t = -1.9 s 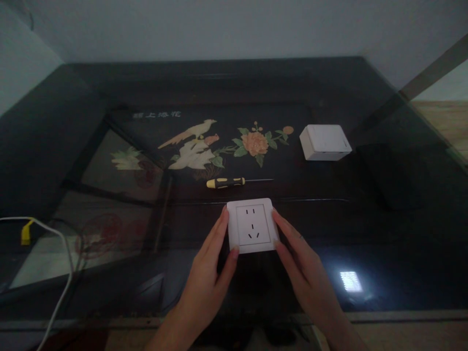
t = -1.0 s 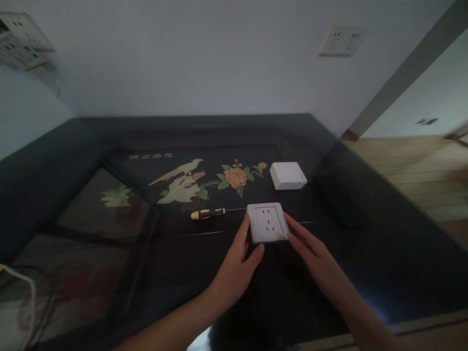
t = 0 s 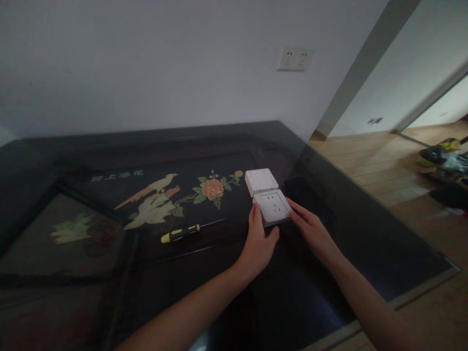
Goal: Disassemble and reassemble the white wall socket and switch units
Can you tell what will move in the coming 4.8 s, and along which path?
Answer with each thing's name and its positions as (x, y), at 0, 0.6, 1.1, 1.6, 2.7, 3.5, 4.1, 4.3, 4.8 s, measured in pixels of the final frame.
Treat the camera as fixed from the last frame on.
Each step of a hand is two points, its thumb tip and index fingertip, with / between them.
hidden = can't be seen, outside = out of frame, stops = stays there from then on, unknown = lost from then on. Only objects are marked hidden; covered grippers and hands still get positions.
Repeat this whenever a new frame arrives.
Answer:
yellow and black screwdriver: (184, 232) (184, 232) (184, 231) (210, 217) (249, 208) (245, 209) stops
left hand: (277, 229)/(258, 202) (276, 228)/(259, 200) (215, 224)/(221, 210) (212, 218)/(219, 212) (254, 208)/(248, 201) (185, 256)/(193, 253) (197, 254)/(189, 270) (202, 260)/(195, 275) (202, 262)/(197, 280)
right hand: (287, 209)/(282, 198) (287, 209)/(284, 197) (286, 212)/(291, 193) (290, 212)/(293, 194) (292, 213)/(293, 196) (257, 236)/(247, 231) (195, 246)/(211, 263) (194, 250)/(209, 265) (194, 253)/(209, 267)

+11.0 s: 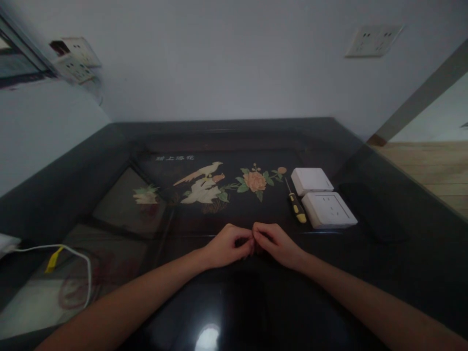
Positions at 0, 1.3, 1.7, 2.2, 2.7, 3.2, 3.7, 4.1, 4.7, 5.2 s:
white five-hole wall socket unit: (330, 210) (330, 210) (324, 210) (278, 216) (246, 229) (244, 230) (251, 243) (254, 250) stops
white square socket cover frame: hidden hidden hidden hidden hidden hidden hidden (255, 249) (277, 224) (278, 214)
white wall switch unit: (312, 180) (312, 180) (308, 180) (268, 179) (262, 178) (259, 177) (246, 190) stops
yellow and black screwdriver: (295, 206) (290, 205) (230, 210) (215, 215) (215, 216) (216, 210) stops
left hand: (253, 243)/(251, 256) (296, 213)/(293, 202) (233, 215)/(236, 212) (218, 217)/(222, 213) (218, 220)/(224, 207) (239, 251)/(238, 206) (243, 274)/(246, 219) (247, 281)/(250, 226) (246, 282)/(247, 218) (221, 224)/(226, 214)
right hand: (250, 234)/(260, 246) (330, 191)/(326, 179) (323, 193)/(322, 178) (279, 197)/(281, 178) (254, 212)/(259, 190) (258, 186)/(269, 164) (249, 206)/(251, 179) (263, 282)/(251, 230) (283, 248)/(271, 217) (280, 231)/(275, 207)

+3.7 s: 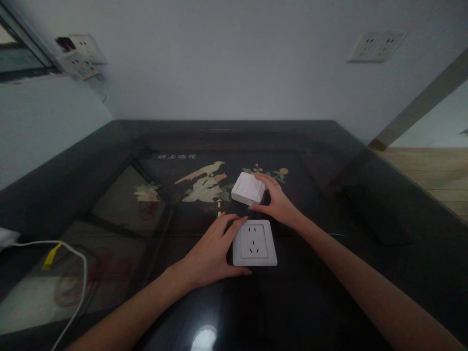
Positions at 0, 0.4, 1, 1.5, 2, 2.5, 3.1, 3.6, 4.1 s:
white square socket cover frame: hidden (258, 249) (281, 223) (280, 214) (278, 216) (278, 211) stops
yellow and black screwdriver: (219, 210) (219, 210) (219, 210) (221, 209) (219, 213) (245, 230) (309, 219) (324, 212) (320, 214)
left hand: (245, 274)/(249, 218) (249, 281)/(253, 225) (248, 282)/(250, 217) (223, 223)/(228, 213) (224, 225)/(224, 216) (243, 264)/(252, 239) (239, 244)/(248, 231) (237, 234)/(247, 225) (236, 232)/(249, 226)
right hand: (251, 206)/(254, 178) (267, 282)/(254, 229) (286, 248)/(275, 217) (282, 232)/(278, 208) (280, 234)/(276, 209) (277, 246)/(262, 227) (297, 229)/(292, 217) (315, 215)/(329, 197) (311, 217)/(328, 197)

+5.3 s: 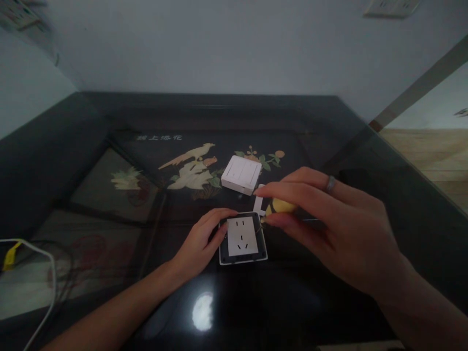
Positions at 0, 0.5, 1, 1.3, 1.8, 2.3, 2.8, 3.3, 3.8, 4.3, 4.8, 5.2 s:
left hand: (227, 225)/(237, 217) (243, 268)/(241, 216) (242, 261)/(243, 214) stops
right hand: (263, 217)/(252, 199) (271, 213)/(247, 204) (269, 208)/(244, 188) (261, 214)/(251, 191) (268, 211)/(256, 192) (268, 210)/(256, 195) (267, 214)/(253, 198) (267, 209)/(253, 191) (271, 206)/(254, 188) (270, 206)/(253, 187) (280, 204)/(257, 190) (275, 211)/(254, 195)

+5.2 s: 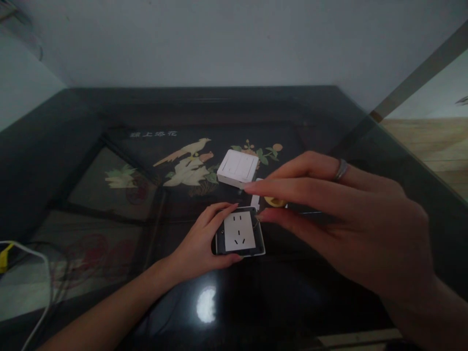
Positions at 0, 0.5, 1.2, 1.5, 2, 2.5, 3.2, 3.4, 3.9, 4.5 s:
yellow and black screwdriver: (273, 202) (273, 195) (271, 200) (272, 195) (270, 203) (272, 206) (274, 197) (270, 206) (272, 211) (276, 213)
right hand: (268, 203)/(246, 187) (277, 196)/(247, 177) (261, 210)/(248, 184) (273, 198)/(246, 174) (265, 214)/(244, 185) (265, 213)/(245, 189) (269, 200)/(248, 177) (263, 219)/(242, 192) (258, 225)/(245, 196) (265, 220)/(251, 199)

